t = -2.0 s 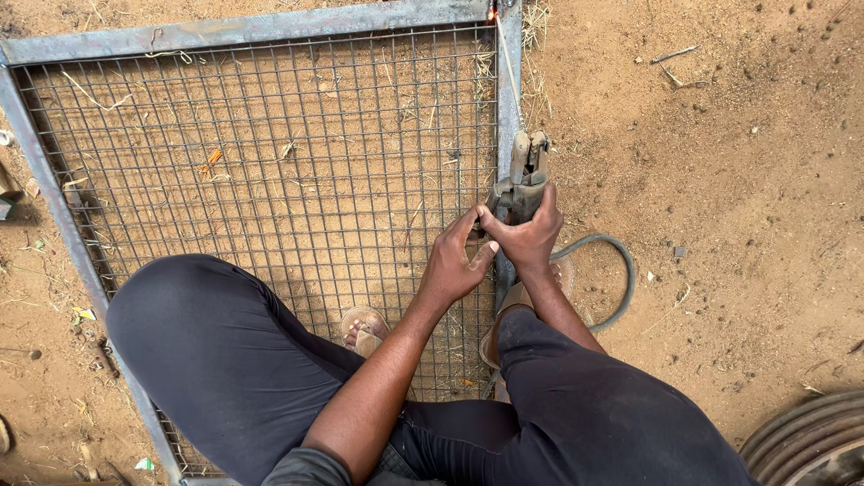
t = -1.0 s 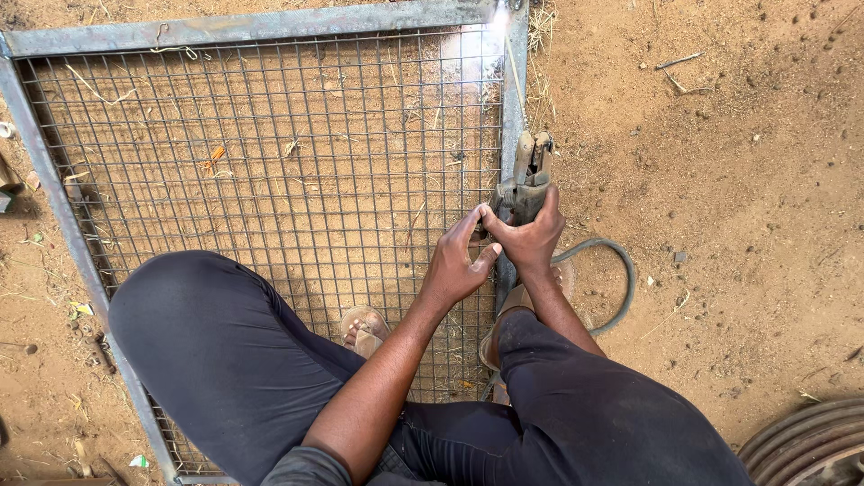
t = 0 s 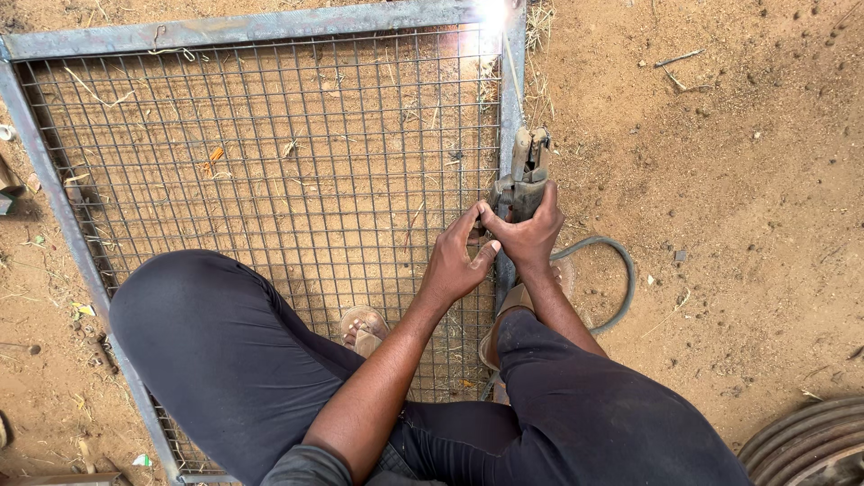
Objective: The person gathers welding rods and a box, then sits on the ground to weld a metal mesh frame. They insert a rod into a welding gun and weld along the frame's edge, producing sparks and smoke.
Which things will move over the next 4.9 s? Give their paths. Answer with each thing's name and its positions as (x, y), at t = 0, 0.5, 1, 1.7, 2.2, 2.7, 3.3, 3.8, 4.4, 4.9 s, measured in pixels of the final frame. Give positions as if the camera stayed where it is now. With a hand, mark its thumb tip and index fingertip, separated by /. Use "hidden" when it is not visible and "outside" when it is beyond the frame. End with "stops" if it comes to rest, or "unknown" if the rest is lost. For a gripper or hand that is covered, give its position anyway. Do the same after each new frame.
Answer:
welding gun with rod: (525, 181) (524, 178) (526, 176) (528, 175) (527, 172) (527, 168) (526, 166) stops
right hand: (481, 203)/(524, 185) (480, 200)/(521, 181) (482, 198)/(526, 177) (483, 196)/(527, 179) (482, 194)/(525, 178) (482, 191)/(527, 172) (484, 190)/(526, 172) (485, 188)/(525, 168) (484, 186)/(529, 164) (486, 184)/(529, 161)

